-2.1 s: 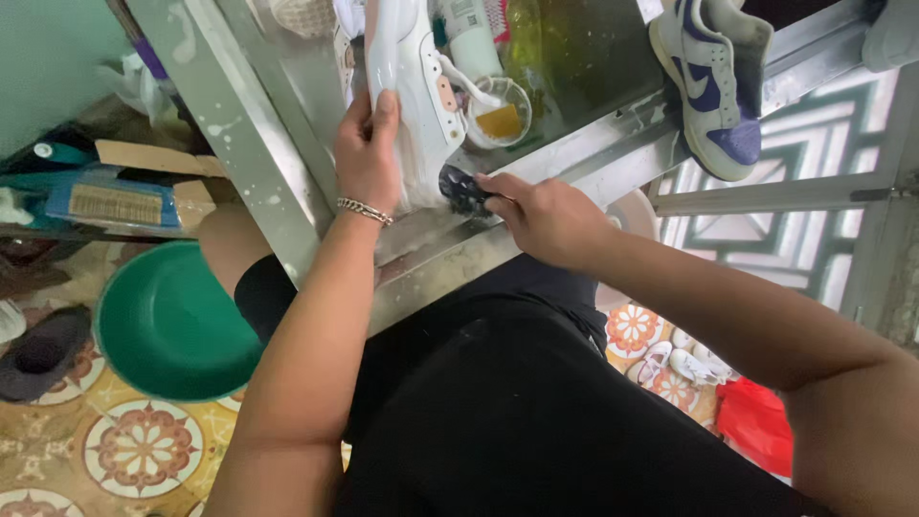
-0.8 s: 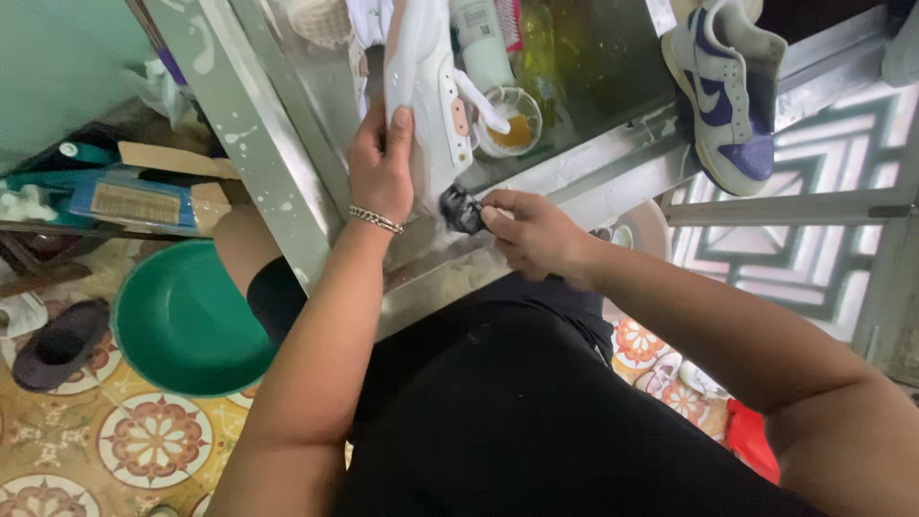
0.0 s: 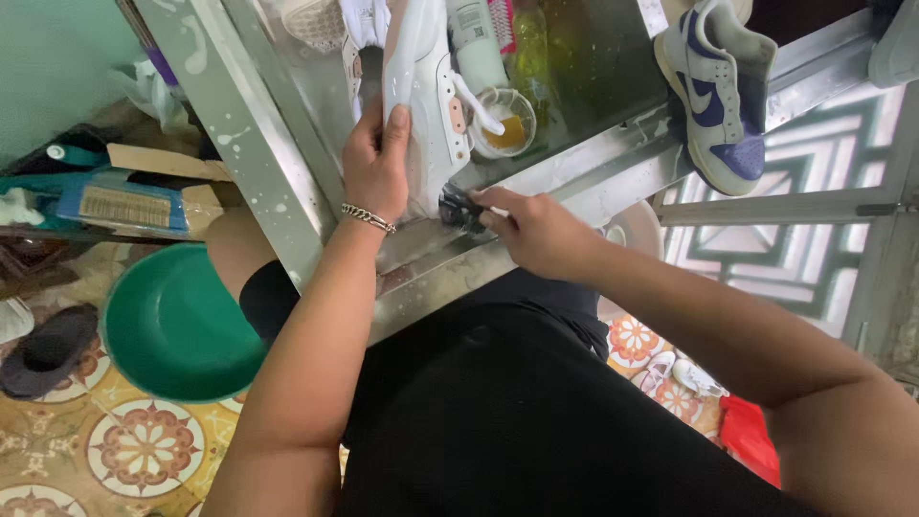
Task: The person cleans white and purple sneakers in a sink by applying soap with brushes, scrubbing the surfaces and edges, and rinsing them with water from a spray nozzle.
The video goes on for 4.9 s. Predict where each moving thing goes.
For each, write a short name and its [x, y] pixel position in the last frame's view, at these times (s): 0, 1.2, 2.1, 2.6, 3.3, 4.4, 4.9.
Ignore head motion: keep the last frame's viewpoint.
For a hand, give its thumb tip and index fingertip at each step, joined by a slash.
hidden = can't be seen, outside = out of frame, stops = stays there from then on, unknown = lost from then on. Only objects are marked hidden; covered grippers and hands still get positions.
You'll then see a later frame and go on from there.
white sneaker with pink accents: [427, 103] [427, 111] [410, 97] [399, 87] [375, 69] [377, 74] [447, 160]
black scrubbing brush: [465, 210] [473, 158] [559, 122] [449, 111] [431, 148] [445, 164] [596, 79]
left hand: [399, 109]/[399, 78] [396, 103]/[415, 103] [364, 94]/[419, 89] [379, 83]/[385, 76] [360, 62]/[355, 56] [358, 70]/[371, 59] [419, 159]/[446, 169]
right hand: [487, 217]/[473, 199] [484, 171]/[473, 146] [599, 193]/[589, 143] [449, 140]/[437, 111] [441, 170]/[436, 173] [465, 193]/[451, 183] [562, 133]/[562, 150]

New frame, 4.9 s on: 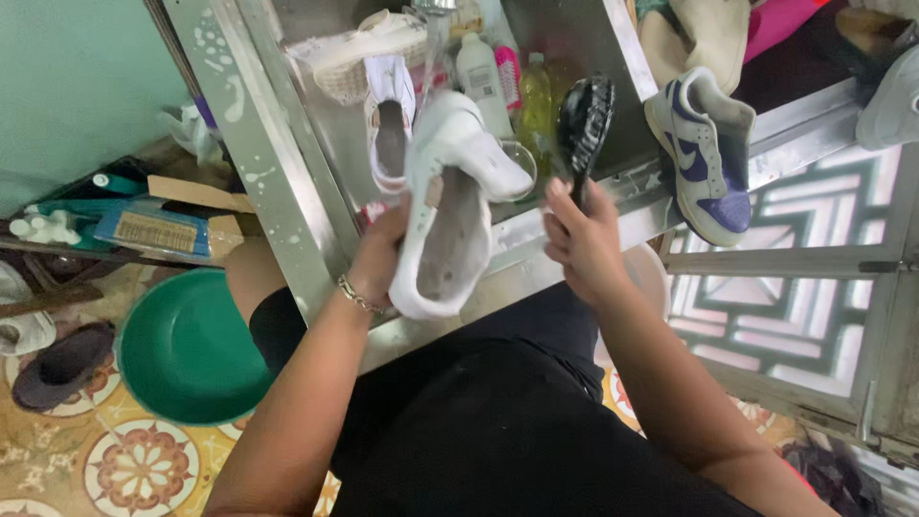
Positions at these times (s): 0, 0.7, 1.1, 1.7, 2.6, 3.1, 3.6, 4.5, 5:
white sneaker with pink accents: [448, 201] [406, 272] [453, 248] [446, 241] [445, 239] [443, 230] [436, 183] [433, 184] [418, 120]
black scrubbing brush: [583, 136] [516, 173] [543, 172] [492, 191] [500, 184] [481, 216] [426, 254] [509, 123] [493, 127]
left hand: [423, 199]/[448, 209] [462, 252]/[451, 302] [440, 246]/[453, 231] [398, 239]/[437, 214] [389, 235]/[428, 218] [367, 227]/[426, 202] [350, 191]/[417, 179] [351, 182]/[416, 160] [353, 115]/[397, 103]
right hand: [552, 181]/[553, 197] [452, 297]/[492, 253] [560, 224]/[542, 242] [518, 212]/[511, 198] [524, 207]/[518, 198] [516, 227]/[511, 228] [467, 274]/[466, 280] [531, 145]/[528, 127] [465, 78]/[429, 100]

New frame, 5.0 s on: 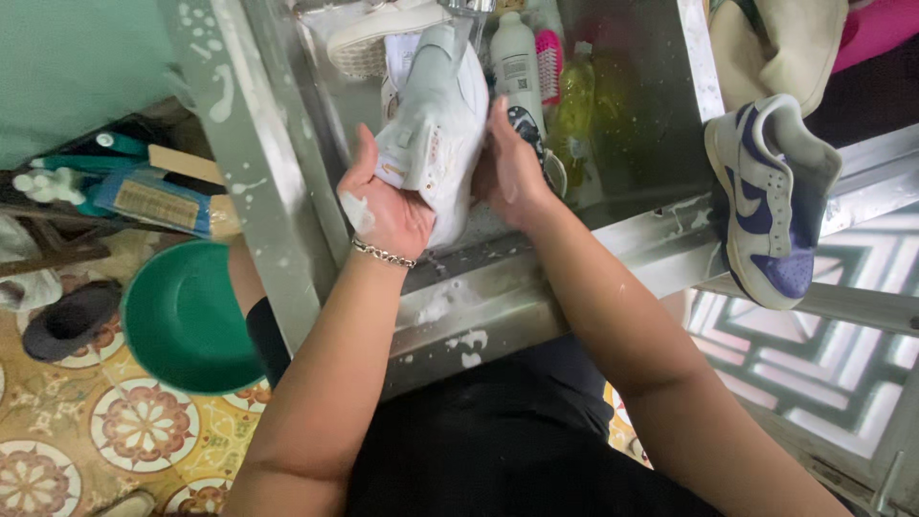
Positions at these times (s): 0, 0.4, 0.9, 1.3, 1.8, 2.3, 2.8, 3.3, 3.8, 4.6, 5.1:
white sneaker with pink accents: [435, 132] [443, 106] [444, 104] [444, 82] [373, 37] [336, 32] [331, 37] [334, 29] [333, 27] [322, 27] [315, 19]
red toothbrush: hidden hidden hidden hidden [435, 211] [435, 211] [438, 232] [435, 178] [419, 175] outside outside
left hand: [358, 124]/[412, 110] [362, 103]/[411, 92] [361, 100]/[410, 97] [377, 86]/[414, 75] [310, 60]/[345, 51] [270, 54]/[304, 29] [261, 47]/[295, 21] [267, 40]/[301, 18] [249, 38]/[291, 12] [235, 50]/[281, 9] [249, 43]/[292, 2]
right hand: [494, 90]/[451, 103] [501, 64]/[460, 76] [489, 61]/[455, 82] outside unknown

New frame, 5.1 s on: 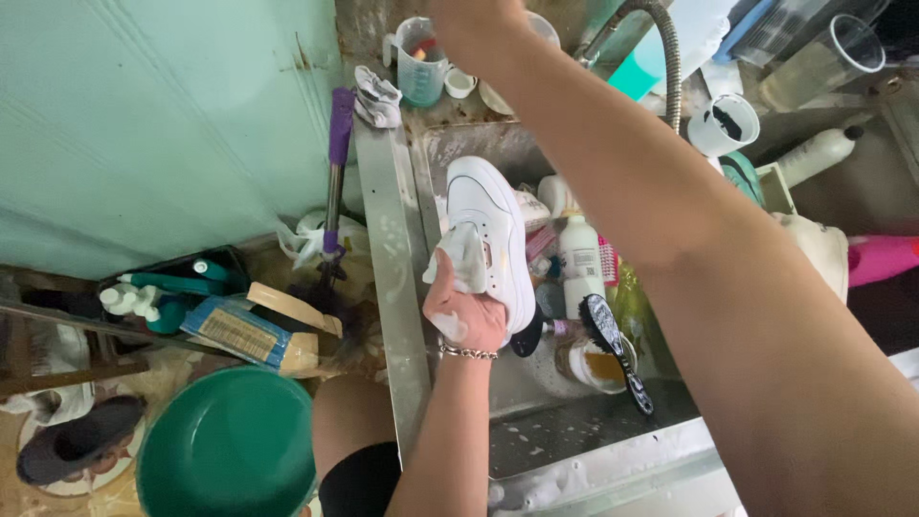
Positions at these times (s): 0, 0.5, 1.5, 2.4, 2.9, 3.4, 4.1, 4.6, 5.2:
white sneaker with pink accents: [485, 241] [492, 250] [521, 433] [532, 444] [542, 451] [544, 450] [551, 454] [551, 456] [559, 455]
red toothbrush: [428, 43] [484, 154] [634, 451] [663, 451] [670, 466] [680, 480] [677, 487] [687, 476] [677, 506]
left hand: [438, 255]/[464, 225] [444, 243]/[472, 220] [554, 438]/[576, 428] [598, 451]/[619, 455] [615, 458]/[635, 463] [618, 454]/[636, 455] [634, 460]/[660, 463] [635, 464]/[665, 469] [636, 479]/[660, 474]

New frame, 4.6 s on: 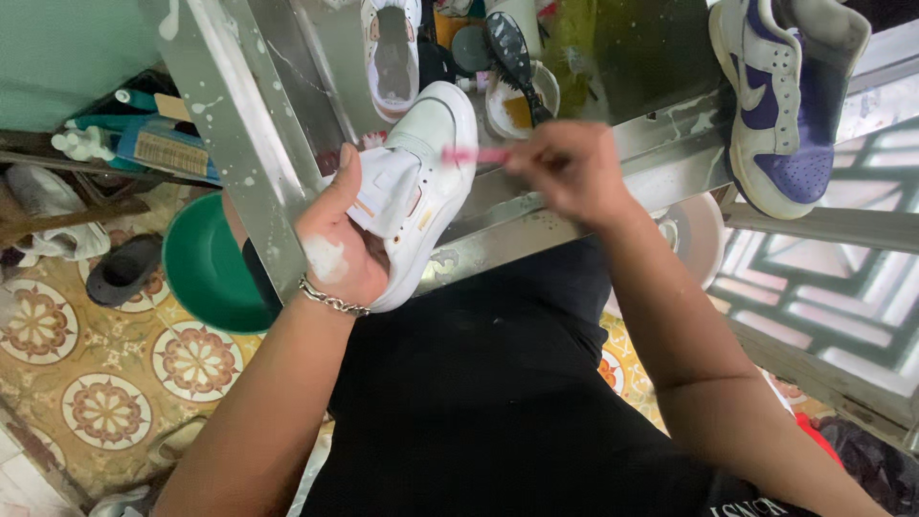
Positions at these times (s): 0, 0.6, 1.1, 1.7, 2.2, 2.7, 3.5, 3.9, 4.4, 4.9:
white sneaker with pink accents: [416, 191] [426, 190] [435, 188] [317, 98] [395, 136] [433, 167] outside outside outside outside
white sneaker with pink accents: [391, 55] [391, 55] [391, 55] [391, 55] [391, 55] [391, 55] [391, 55] [391, 55] [391, 26] [409, 59]
red toothbrush: [481, 155] [473, 189] [472, 171] [532, 94] [457, 97] [460, 187] [544, 134] [547, 137] [551, 128] [559, 122]
left hand: [356, 125]/[417, 135] [365, 145]/[420, 145] [408, 172]/[427, 167] [403, 172]/[328, 92] [477, 224]/[426, 136] [491, 241]/[476, 161] outside outside [428, 104]/[414, 77] [393, 54]/[396, 69]
right hand: [507, 159]/[519, 165] [501, 171]/[514, 180] [510, 163]/[520, 178] [555, 118]/[554, 118] [485, 121]/[481, 131] [502, 176]/[508, 189] [575, 158]/[579, 155] [574, 153]/[578, 155] [571, 151]/[577, 140] [577, 148]/[581, 136]

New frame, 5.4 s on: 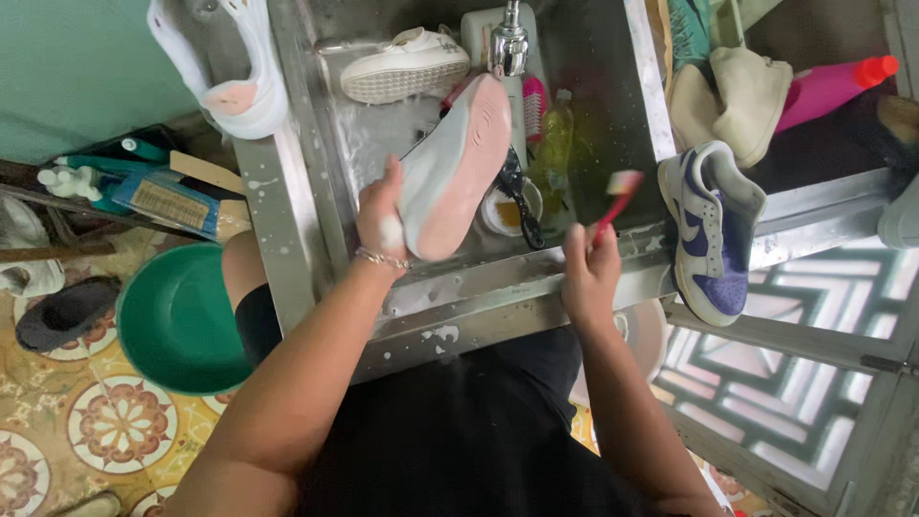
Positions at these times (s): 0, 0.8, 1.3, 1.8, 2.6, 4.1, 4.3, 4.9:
white sneaker with pink accents: [454, 169] [506, 226] [486, 258] [475, 231] [405, 192] [451, 191] [454, 193] [462, 195]
black scrubbing brush: [517, 194] [517, 194] [517, 194] [514, 185] [510, 175] [480, 232] [506, 205] [517, 211]
red toothbrush: [612, 210] [652, 193] [595, 202] [556, 223] [297, 222] stops
left hand: [408, 160]/[418, 185] [484, 263]/[442, 270] [479, 296]/[478, 270] [487, 308]/[471, 286] [373, 184]/[398, 177] [429, 173]/[434, 169] [428, 176]/[433, 169] [437, 172]/[443, 166]
right hand: [587, 228]/[580, 246] [591, 179]/[569, 180] [555, 207]/[529, 221] [486, 254]/[517, 244] [495, 220]/[537, 186] [495, 244]/[497, 234] [520, 232]/[520, 222] [529, 227]/[529, 216]

